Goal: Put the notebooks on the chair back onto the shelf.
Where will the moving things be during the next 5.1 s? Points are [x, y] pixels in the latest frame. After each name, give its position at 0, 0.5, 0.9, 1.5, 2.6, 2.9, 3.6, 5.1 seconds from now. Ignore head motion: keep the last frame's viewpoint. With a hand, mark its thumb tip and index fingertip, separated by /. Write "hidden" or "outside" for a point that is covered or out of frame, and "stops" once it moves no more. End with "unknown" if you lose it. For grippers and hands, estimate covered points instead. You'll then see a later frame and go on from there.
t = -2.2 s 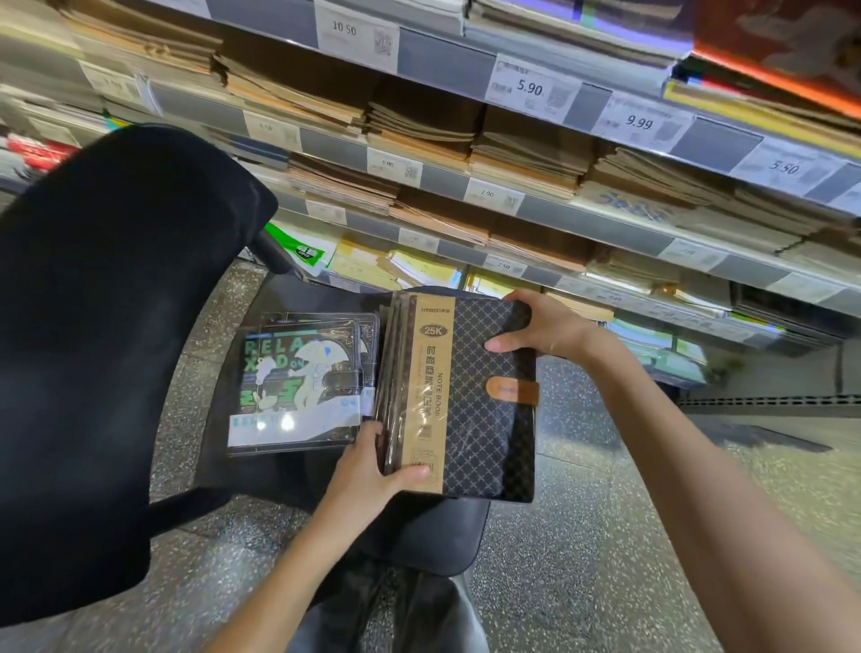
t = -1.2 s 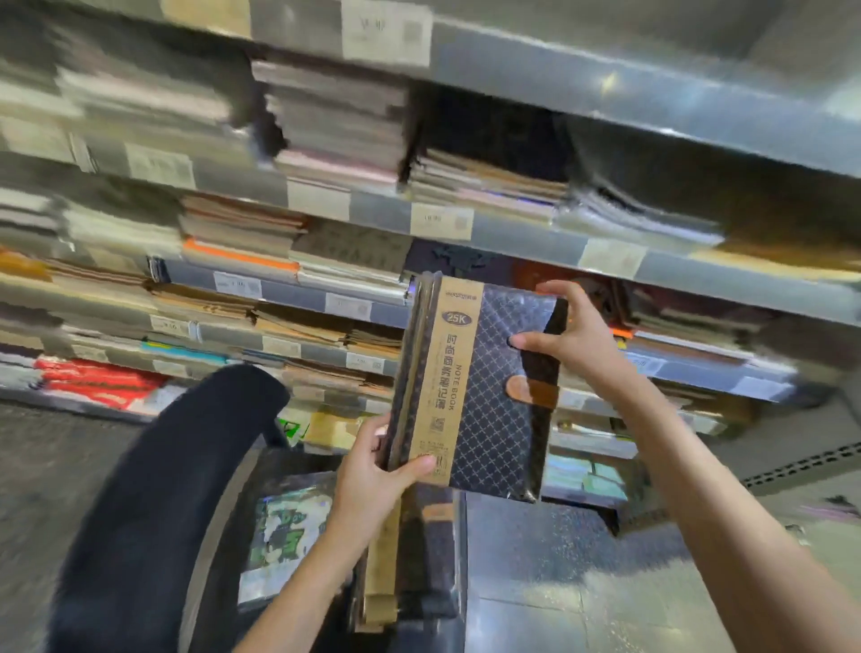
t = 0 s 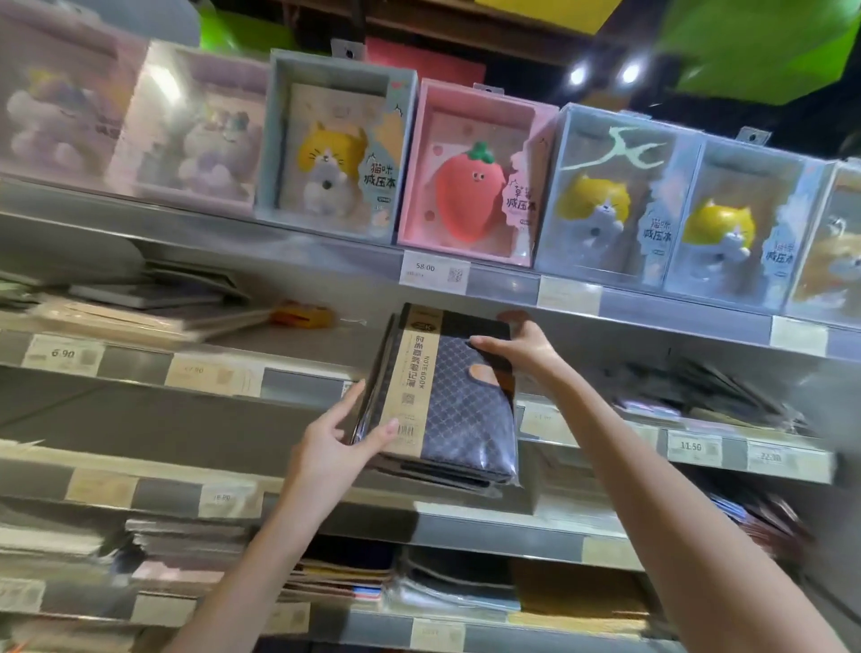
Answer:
first bundle of black lattice-pattern notebooks: [441, 396] [453, 391] [449, 370] [440, 360] stops
left hand: [412, 419]/[372, 366] [400, 369]/[388, 357] [400, 358]/[381, 329] [413, 355]/[390, 362] [352, 570]/[350, 524] outside outside outside
right hand: [468, 339]/[494, 318] [504, 439]/[512, 387] [483, 408]/[478, 351] [462, 384]/[471, 358] [388, 560]/[404, 516] outside outside outside

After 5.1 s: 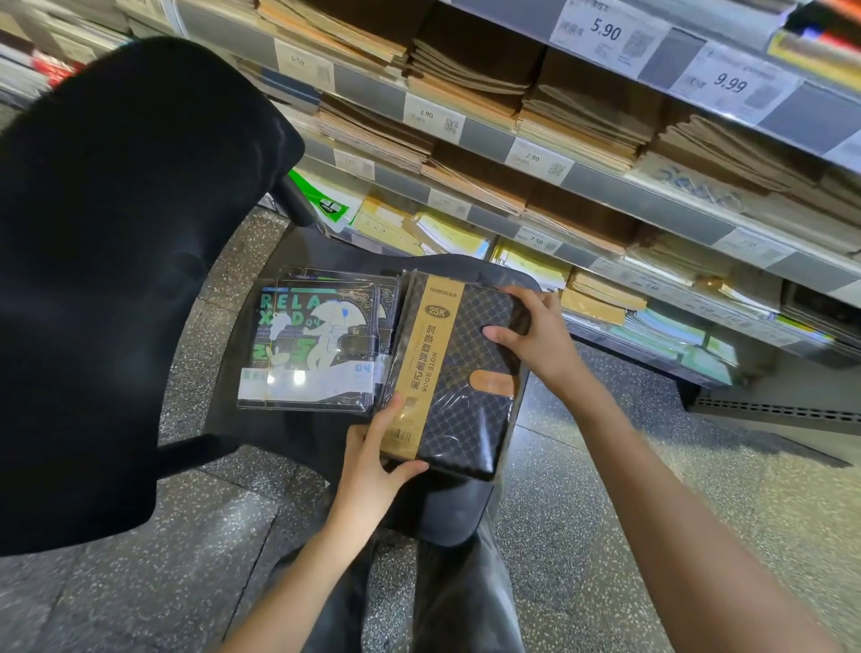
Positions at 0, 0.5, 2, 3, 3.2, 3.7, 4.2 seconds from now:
second bundle of black lattice-pattern notebooks: [453, 376] [573, 278] hidden hidden hidden hidden hidden
left hand: [428, 464]/[403, 391] [483, 406]/[457, 313] unknown
right hand: [484, 328]/[500, 287] [595, 192]/[634, 116] unknown

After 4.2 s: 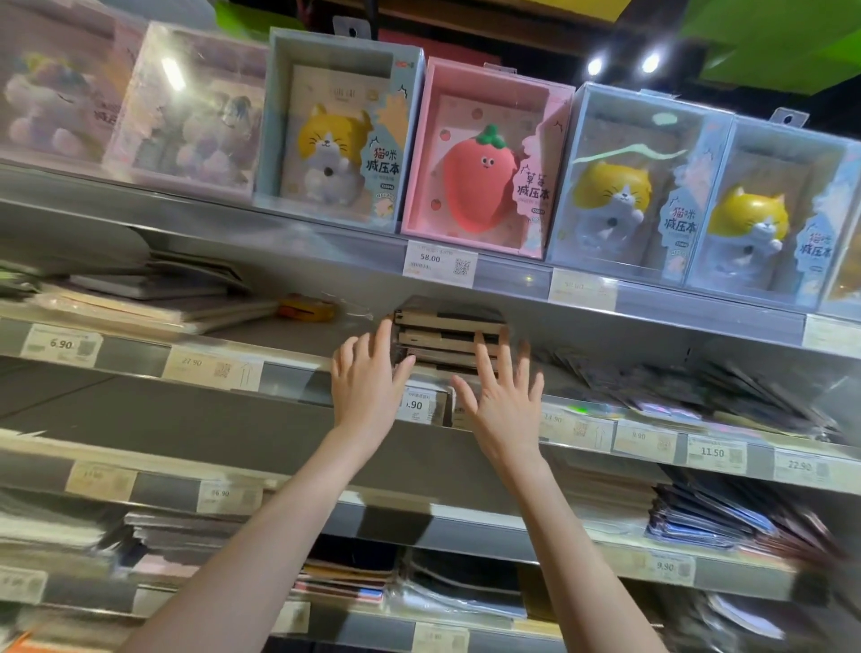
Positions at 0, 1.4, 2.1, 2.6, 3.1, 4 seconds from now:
left hand: [410, 352]/[383, 318] outside outside outside outside outside
right hand: [453, 375]/[479, 337] outside outside outside outside outside

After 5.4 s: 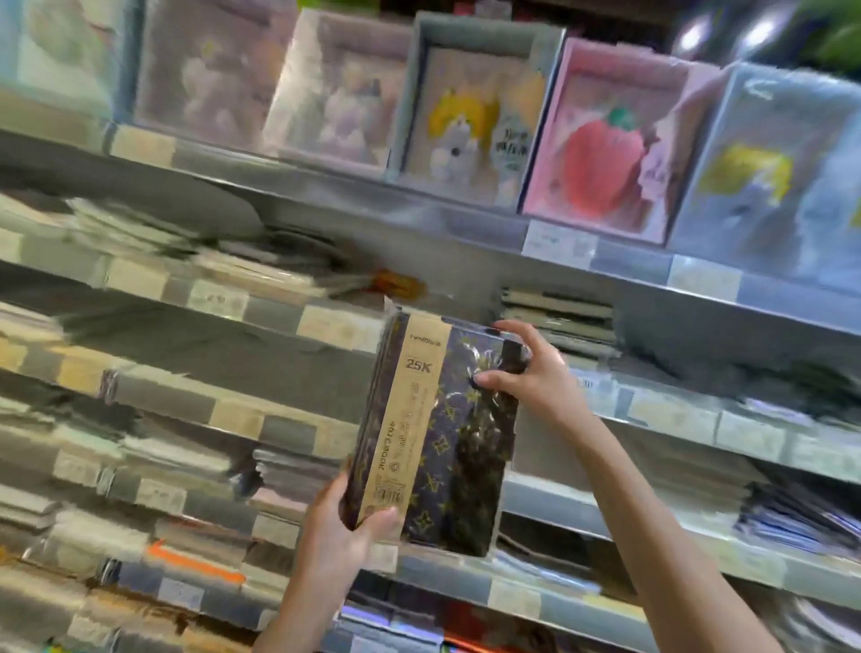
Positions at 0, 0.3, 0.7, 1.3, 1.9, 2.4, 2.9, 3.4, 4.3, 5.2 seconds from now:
bundle of brown monogram notebooks: [437, 431] [428, 368] [428, 363] [402, 313] [439, 304] [448, 310] [449, 309] [449, 294] [429, 311] [444, 310]
left hand: [400, 506]/[374, 464] [394, 419]/[361, 374] [384, 409]/[352, 373] [356, 306]/[356, 310] [400, 297]/[402, 268] [423, 329]/[432, 280] [426, 327]/[439, 284] [424, 310]/[435, 267] [441, 298]/[416, 291] [431, 311]/[411, 301]
right hand: [469, 378]/[489, 324] [468, 304]/[490, 271] [435, 474]/[475, 392] [435, 349]/[457, 306] [476, 337]/[484, 286] [478, 342]/[491, 289] [469, 365]/[483, 337] [458, 343]/[477, 318] [494, 358]/[498, 337] [574, 352]/[625, 307]

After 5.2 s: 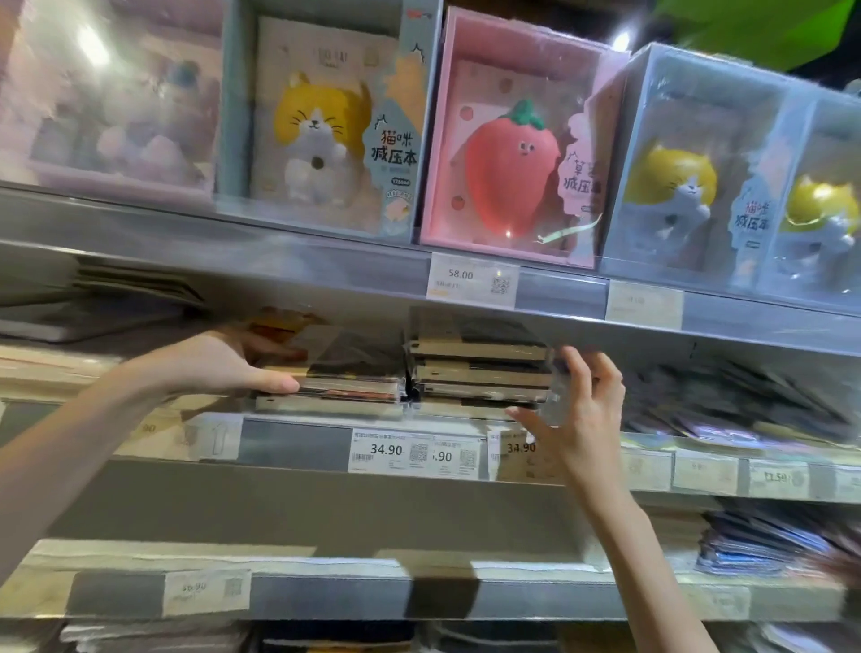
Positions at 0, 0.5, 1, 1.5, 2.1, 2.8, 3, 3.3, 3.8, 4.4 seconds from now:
first bundle of black lattice-pattern notebooks: [479, 399] [508, 399] [607, 410] [595, 410] [611, 420] stops
second bundle of black lattice-pattern notebooks: [478, 357] [504, 360] [597, 369] [588, 368] [603, 376] stops
bundle of brown monogram notebooks: [330, 384] [402, 392] [472, 401] [465, 399] [473, 405] [456, 412] stops
right hand: [507, 407]/[558, 347] [530, 409]/[567, 332] [621, 417]/[651, 337] [616, 412]/[655, 361] [595, 441]/[625, 402] [478, 628]/[499, 564] outside outside outside outside

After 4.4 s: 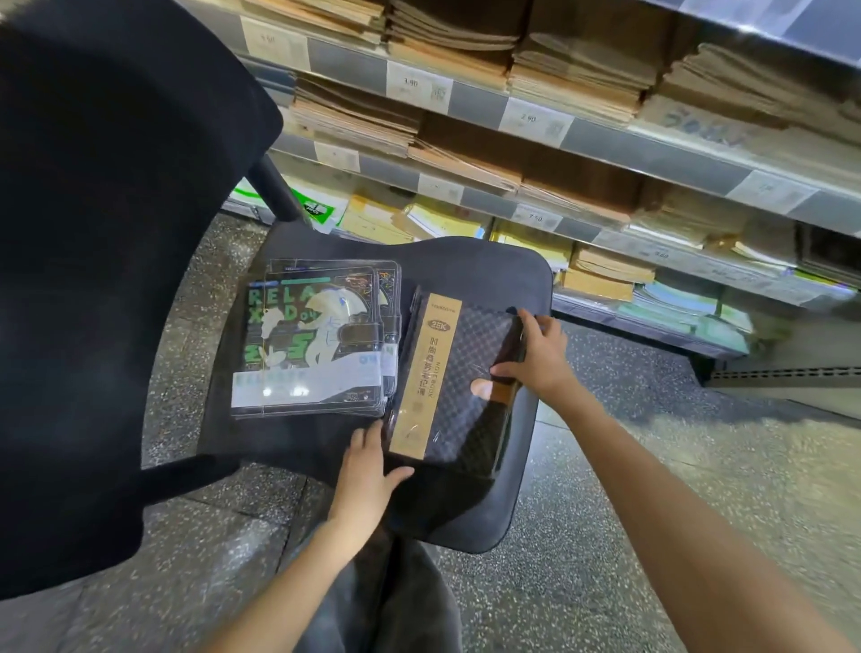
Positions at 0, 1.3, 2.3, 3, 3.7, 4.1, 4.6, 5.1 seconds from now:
single black lattice-pattern notebook: [455, 385] outside hidden hidden hidden hidden hidden hidden
left hand: [412, 463]/[379, 415] [684, 162]/outside unknown

